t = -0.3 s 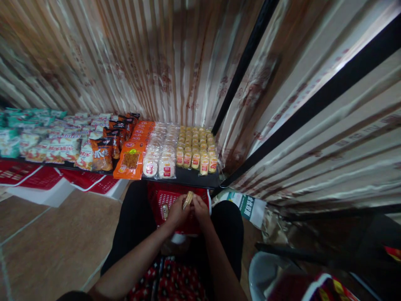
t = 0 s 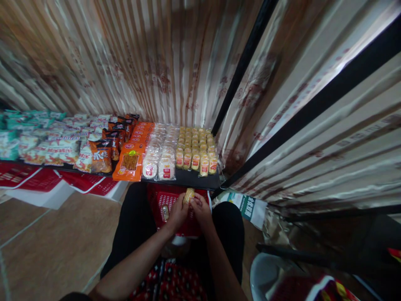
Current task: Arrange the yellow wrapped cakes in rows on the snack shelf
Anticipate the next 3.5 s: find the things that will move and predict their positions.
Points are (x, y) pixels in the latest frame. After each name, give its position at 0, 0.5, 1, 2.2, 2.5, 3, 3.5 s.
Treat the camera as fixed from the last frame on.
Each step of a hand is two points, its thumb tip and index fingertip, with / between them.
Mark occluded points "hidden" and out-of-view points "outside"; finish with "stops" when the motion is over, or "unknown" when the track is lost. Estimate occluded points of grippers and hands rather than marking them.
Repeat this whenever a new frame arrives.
yellow wrapped cake: (188, 197) (190, 185) (191, 173) (196, 167) stops
left hand: (186, 199)/(188, 194) (185, 190)/(188, 182) (187, 176)/(187, 170) (191, 170)/(191, 165) (191, 169)/(192, 166) (192, 170)/(192, 168) (195, 174)/(195, 171)
right hand: (191, 198)/(192, 193) (194, 190)/(194, 184) (195, 187)/(195, 177) (199, 184)/(195, 175) (205, 180)/(203, 170) stops

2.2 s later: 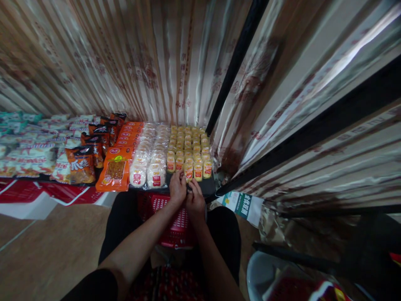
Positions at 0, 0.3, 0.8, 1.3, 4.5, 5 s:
right hand: (192, 192)/(188, 182) (198, 188)/(196, 177) stops

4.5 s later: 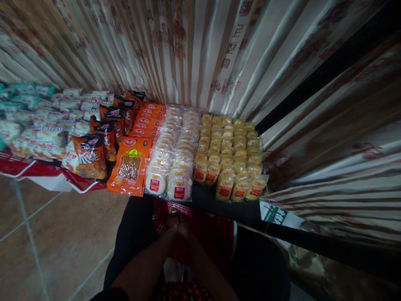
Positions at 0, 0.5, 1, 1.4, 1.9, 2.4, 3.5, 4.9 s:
yellow wrapped cake: hidden hidden (181, 219) (185, 225) (187, 233) (192, 242) (202, 259) (208, 265)

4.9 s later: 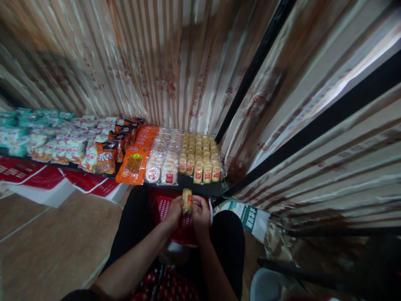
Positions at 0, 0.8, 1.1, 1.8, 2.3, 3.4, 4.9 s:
yellow wrapped cake: (187, 201) (185, 207) (187, 200) (192, 194) (191, 183) (188, 173) (190, 170)
left hand: (186, 202)/(188, 200) (186, 198)/(187, 204) (182, 193)/(187, 201) (189, 196)/(189, 195) (187, 193)/(188, 187) (185, 180)/(185, 173) (186, 178)/(187, 172)
right hand: (195, 201)/(192, 198) (192, 207)/(186, 197) (193, 203)/(189, 194) (195, 195)/(194, 189) (193, 187)/(194, 183) (190, 185)/(192, 174) (192, 180)/(192, 173)

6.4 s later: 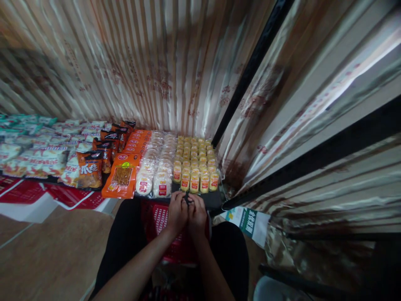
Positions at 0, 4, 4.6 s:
left hand: (183, 200)/(188, 196) (177, 219)/(176, 220) (172, 220)/(173, 225)

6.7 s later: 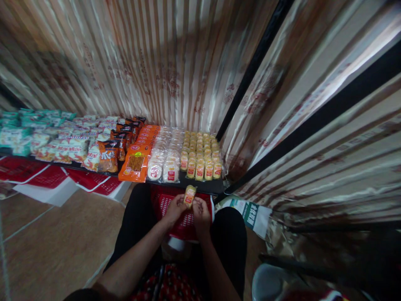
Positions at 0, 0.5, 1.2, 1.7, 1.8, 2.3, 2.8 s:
yellow wrapped cake: (189, 196) (189, 187) (185, 174) (184, 171) stops
left hand: (190, 205)/(189, 198) (186, 195)/(186, 187) (182, 189)/(185, 180) (183, 187)/(185, 177) (183, 186)/(185, 177) (185, 182)/(186, 176) (186, 184)/(187, 175)
right hand: (195, 202)/(195, 199) (190, 192)/(193, 189) (187, 181)/(190, 179) (186, 179)/(188, 176) (187, 179)/(187, 175) (187, 179)/(186, 178) (188, 178)/(184, 176)

